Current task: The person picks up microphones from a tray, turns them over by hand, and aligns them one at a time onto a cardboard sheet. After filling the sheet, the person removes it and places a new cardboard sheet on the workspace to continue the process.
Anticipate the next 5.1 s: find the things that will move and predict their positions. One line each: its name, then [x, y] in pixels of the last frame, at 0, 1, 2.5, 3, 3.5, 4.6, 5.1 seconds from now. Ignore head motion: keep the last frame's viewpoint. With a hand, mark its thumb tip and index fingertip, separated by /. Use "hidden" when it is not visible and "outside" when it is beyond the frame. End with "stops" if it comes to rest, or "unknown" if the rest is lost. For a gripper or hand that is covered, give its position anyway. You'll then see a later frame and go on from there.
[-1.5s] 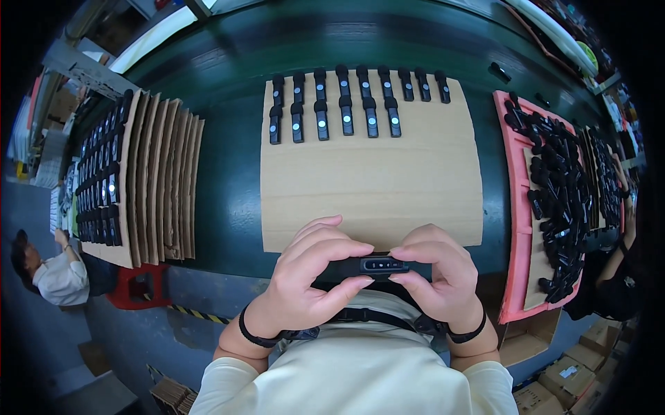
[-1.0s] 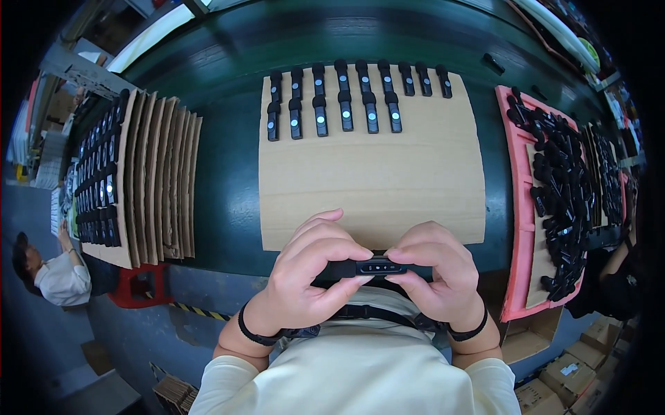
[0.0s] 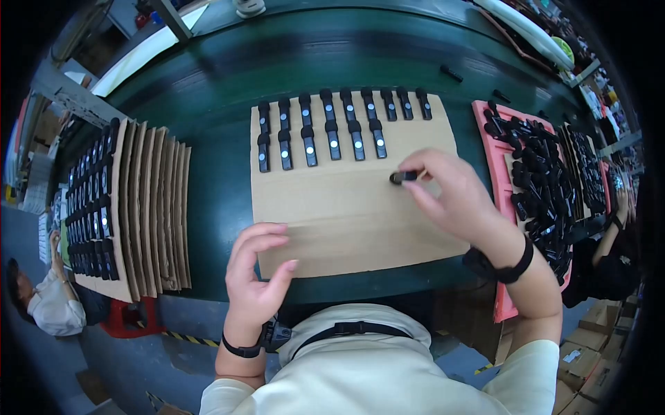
small black microphone: [407, 176] [394, 143] stops
small black microphone: [451, 74] [451, 74] [377, 293] [368, 307] [364, 301] [363, 303] [374, 314]
left hand: [296, 265]/[285, 244] [251, 250]/[236, 220] [367, 309]/[360, 281] [366, 311]/[361, 293] [359, 306]/[357, 292] [352, 296]/[352, 292] [351, 293]/[354, 286]
right hand: [412, 191]/[407, 172] [429, 130]/[427, 115] [396, 299]/[391, 277] [384, 307]/[388, 287] [381, 303]/[383, 283] [372, 311]/[379, 285] [373, 304]/[381, 282]

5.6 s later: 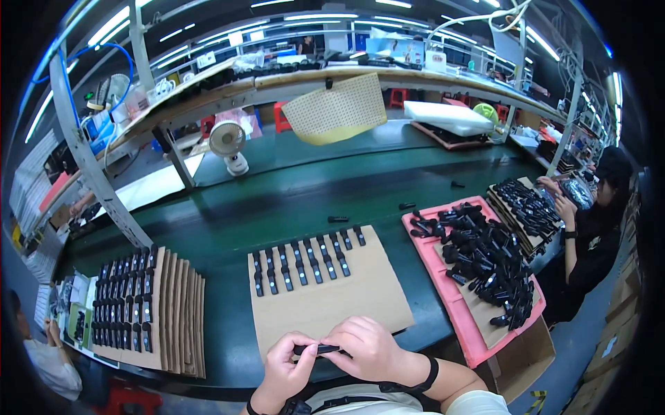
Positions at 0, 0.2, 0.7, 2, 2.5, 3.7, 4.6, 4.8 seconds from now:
small black microphone: [317, 350] [315, 353] [322, 363] [328, 341] [322, 341] [327, 337] [352, 271] [349, 261]
left hand: [314, 346]/[313, 344] [312, 349]/[312, 347] [320, 357]/[317, 354] [326, 354]/[327, 340] [319, 353]/[321, 338] [325, 348]/[322, 336] [229, 293]/[229, 291] [229, 288]/[229, 287]
right hand: [329, 354]/[328, 341] [328, 358]/[326, 345] [335, 366]/[334, 354] [341, 349]/[336, 334] [333, 352]/[334, 335] [335, 345]/[330, 329] [366, 286]/[361, 277] [364, 279]/[359, 271]

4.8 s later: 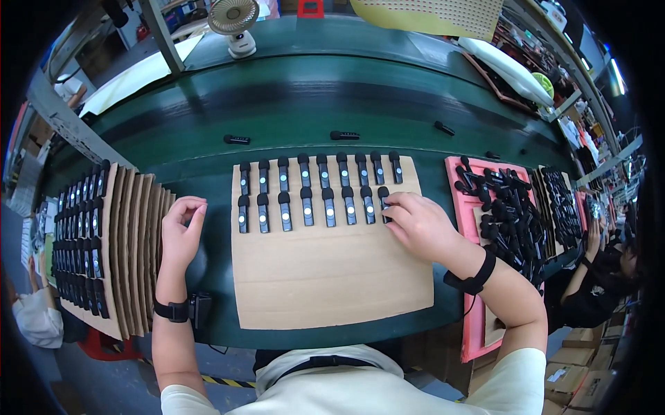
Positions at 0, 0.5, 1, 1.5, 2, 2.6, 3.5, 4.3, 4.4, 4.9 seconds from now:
small black microphone: [237, 139] [237, 139] [200, 143] [232, 265] [310, 346] [306, 346] [307, 341] [238, 268] [240, 269] [245, 257]
small black microphone: [345, 135] [345, 135] [303, 138] [356, 279] [363, 348] [359, 339] [317, 344] [249, 271] [252, 273] [257, 259]
left hand: [201, 207]/[202, 206] [208, 157]/[207, 149] [209, 156]/[206, 148] [254, 264]/[246, 244] [311, 348]/[304, 336] [314, 351]/[306, 339] [305, 341]/[309, 331] [249, 292]/[249, 285] [249, 293]/[251, 287] [251, 283]/[251, 276]
right hand: [393, 229]/[390, 217] [360, 156]/[357, 140] [327, 149]/[329, 138] [386, 278]/[382, 256] [360, 343]/[366, 329] [356, 345]/[362, 329] [328, 340]/[324, 328] [288, 286]/[279, 279] [288, 292]/[277, 284] [287, 285]/[272, 272]

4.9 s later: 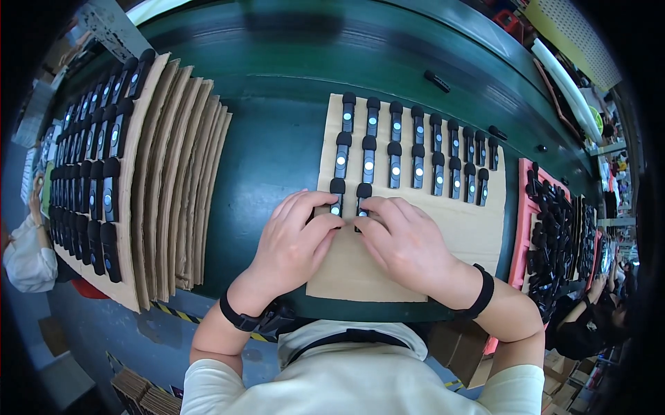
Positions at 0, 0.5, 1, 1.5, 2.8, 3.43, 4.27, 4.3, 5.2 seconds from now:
small black microphone: [436, 81] [436, 81] [436, 81] [436, 81] [318, 260] [365, 309] [375, 294] [374, 292] [372, 242]
small black microphone: [498, 133] [498, 133] [498, 133] [462, 123] [451, 283] [434, 309] [436, 290] [434, 289] [405, 249]
left hand: [328, 231]/[336, 223] [329, 232]/[330, 217] [367, 118]/[369, 95] [366, 56]/[365, 49] [349, 277]/[344, 244] [392, 323]/[399, 307] [390, 303]/[409, 289] [391, 303]/[410, 289] [386, 259]/[409, 240]
right hand: [371, 240]/[362, 223] [404, 243]/[401, 225] [507, 140]/[509, 132] [475, 127]/[473, 117] [460, 295]/[475, 275] [434, 322]/[449, 305] [447, 307]/[460, 285] [444, 306]/[456, 283] [425, 261]/[430, 245]

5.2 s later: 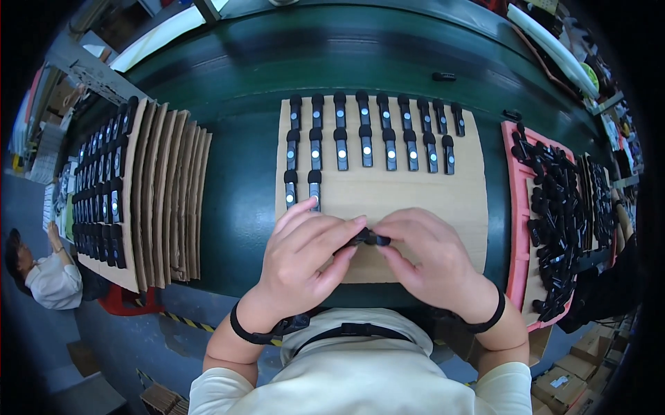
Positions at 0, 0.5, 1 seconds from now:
small black microphone: [353, 238] [342, 200] [345, 182]
small black microphone: [378, 240] [367, 202] [370, 183]
left hand: [347, 249]/[359, 228] [342, 235]/[346, 229] [345, 221]/[351, 209]
right hand: [388, 248]/[383, 231] [379, 229]/[374, 216] [387, 210]/[385, 195]

